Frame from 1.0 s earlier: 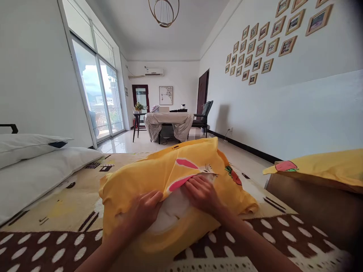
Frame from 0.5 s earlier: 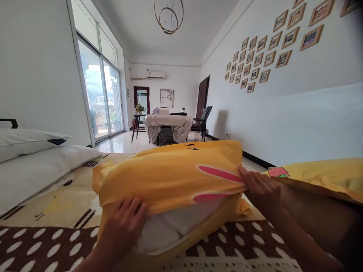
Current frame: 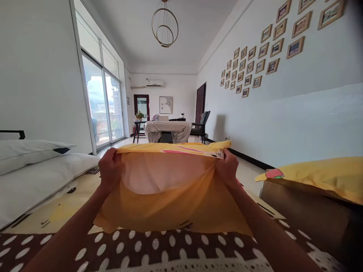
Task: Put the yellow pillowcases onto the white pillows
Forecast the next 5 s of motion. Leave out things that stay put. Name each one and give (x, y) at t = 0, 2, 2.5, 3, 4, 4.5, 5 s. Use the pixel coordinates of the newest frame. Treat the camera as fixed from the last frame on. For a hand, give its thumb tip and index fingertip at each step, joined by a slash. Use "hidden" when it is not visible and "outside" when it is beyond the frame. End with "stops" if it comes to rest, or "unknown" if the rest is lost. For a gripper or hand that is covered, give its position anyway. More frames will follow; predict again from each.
white pillow in yellow rabbit-print pillowcase: (170, 189) (161, 223) (162, 195) (183, 188) (192, 185) (203, 183) (197, 180)
left hand: (118, 156)/(120, 160) (90, 215)/(95, 213) (100, 155)/(108, 154) (131, 162)/(137, 157) (142, 157)/(140, 159) (152, 157)/(152, 157) (145, 154)/(140, 158)
right hand: (218, 158)/(218, 160) (226, 160)/(228, 166) (223, 131)/(226, 136) (235, 149)/(236, 155) (223, 159)/(226, 165) (227, 160)/(229, 165) unknown

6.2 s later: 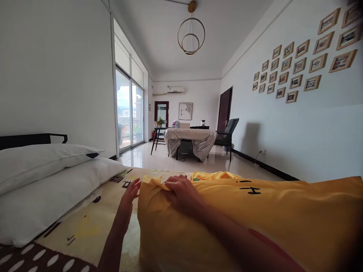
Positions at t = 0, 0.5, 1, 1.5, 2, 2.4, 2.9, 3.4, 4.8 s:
white pillow in yellow rabbit-print pillowcase: (241, 227) (235, 228) (239, 236) (247, 238) (244, 229) (246, 233) (246, 234) (244, 237) (246, 239)
left hand: (137, 188)/(141, 182) (145, 195)/(142, 194) (132, 193)/(129, 204) (133, 212)/(132, 216) (150, 212)/(156, 199) (155, 197)/(156, 192) (137, 195)/(136, 194) (139, 206)/(143, 195) (146, 206)/(141, 193)
right hand: (164, 191)/(167, 196) (174, 177)/(176, 187) (151, 224)/(150, 219) (152, 198)/(154, 195) (161, 175)/(166, 185) (161, 187)/(161, 190) (165, 193)/(162, 193) (153, 197)/(153, 192) (165, 197)/(161, 197)

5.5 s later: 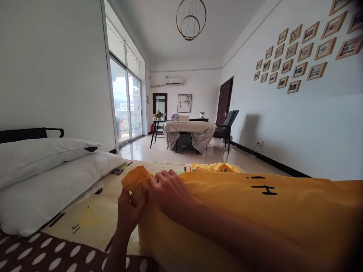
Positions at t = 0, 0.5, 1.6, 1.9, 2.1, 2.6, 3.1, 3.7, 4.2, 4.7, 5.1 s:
left hand: (145, 189)/(138, 184) (143, 190)/(144, 190) (137, 196)/(135, 192) (141, 194)/(137, 199) (142, 190)/(138, 194) (133, 192)/(138, 195) (145, 200)/(145, 191) (148, 184)/(145, 188) (152, 201)/(146, 203) (139, 190)/(140, 191) (134, 183)/(133, 187)
right hand: (157, 187)/(153, 188) (153, 195)/(149, 196) (152, 196)/(149, 187) (155, 197)/(152, 199) (158, 195)/(154, 196) (160, 191)/(155, 192) (157, 187)/(157, 192) (156, 181)/(156, 180) (149, 192)/(150, 193) (157, 187)/(150, 184) (152, 180)/(159, 187)

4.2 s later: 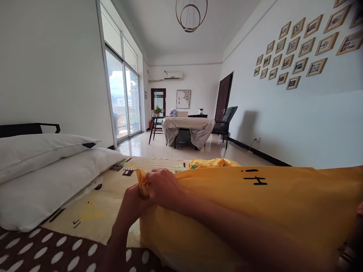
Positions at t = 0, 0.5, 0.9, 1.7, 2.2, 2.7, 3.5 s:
white pillow in yellow rabbit-print pillowcase: (243, 219) (243, 220) (240, 218) (240, 214) (240, 213) (240, 211) (242, 216)
left hand: (153, 195)/(147, 197) (140, 184)/(140, 186) (134, 177)/(133, 182) (145, 183)/(144, 179) (146, 180)/(144, 185) (138, 180)/(140, 184) (142, 181)/(141, 185)
right hand: (150, 187)/(150, 188) (157, 181)/(150, 178) (153, 175)/(159, 182) (160, 174)/(155, 176) (156, 172)/(156, 173) (161, 174)/(155, 179) (152, 176)/(151, 177)

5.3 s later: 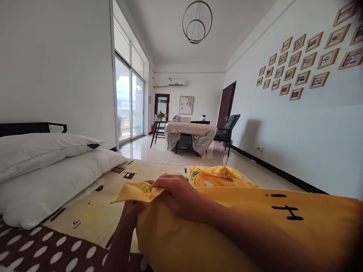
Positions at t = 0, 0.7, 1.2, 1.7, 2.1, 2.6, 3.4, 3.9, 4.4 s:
white pillow in yellow rabbit-print pillowcase: (247, 234) (240, 231) (248, 233) (258, 250) (261, 267) (267, 234) (211, 257) (211, 253) (217, 245)
left hand: (146, 189)/(148, 182) (137, 183)/(135, 193) (147, 184)/(143, 177) (147, 216)/(142, 222) (175, 186)/(174, 193) (118, 120)/(110, 117) (175, 229)/(177, 216) (167, 197)/(160, 204) (187, 203)/(181, 209)
right hand: (161, 192)/(151, 195) (192, 198)/(196, 203) unknown

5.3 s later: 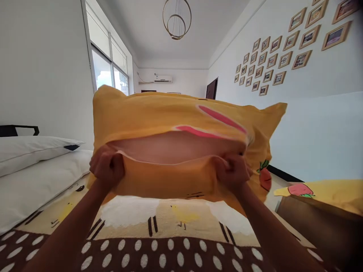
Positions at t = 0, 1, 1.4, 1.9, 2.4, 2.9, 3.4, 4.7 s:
white pillow in yellow rabbit-print pillowcase: (179, 150) (176, 184) (181, 152) (177, 214) (176, 222) (177, 225) (189, 200) (189, 206)
right hand: (213, 159)/(221, 166) (221, 192)/(216, 194) (214, 169)/(215, 175) (211, 200)/(214, 210) (239, 227)/(226, 227) (214, 214)/(210, 221) (212, 217)/(206, 219) (228, 215)/(216, 210)

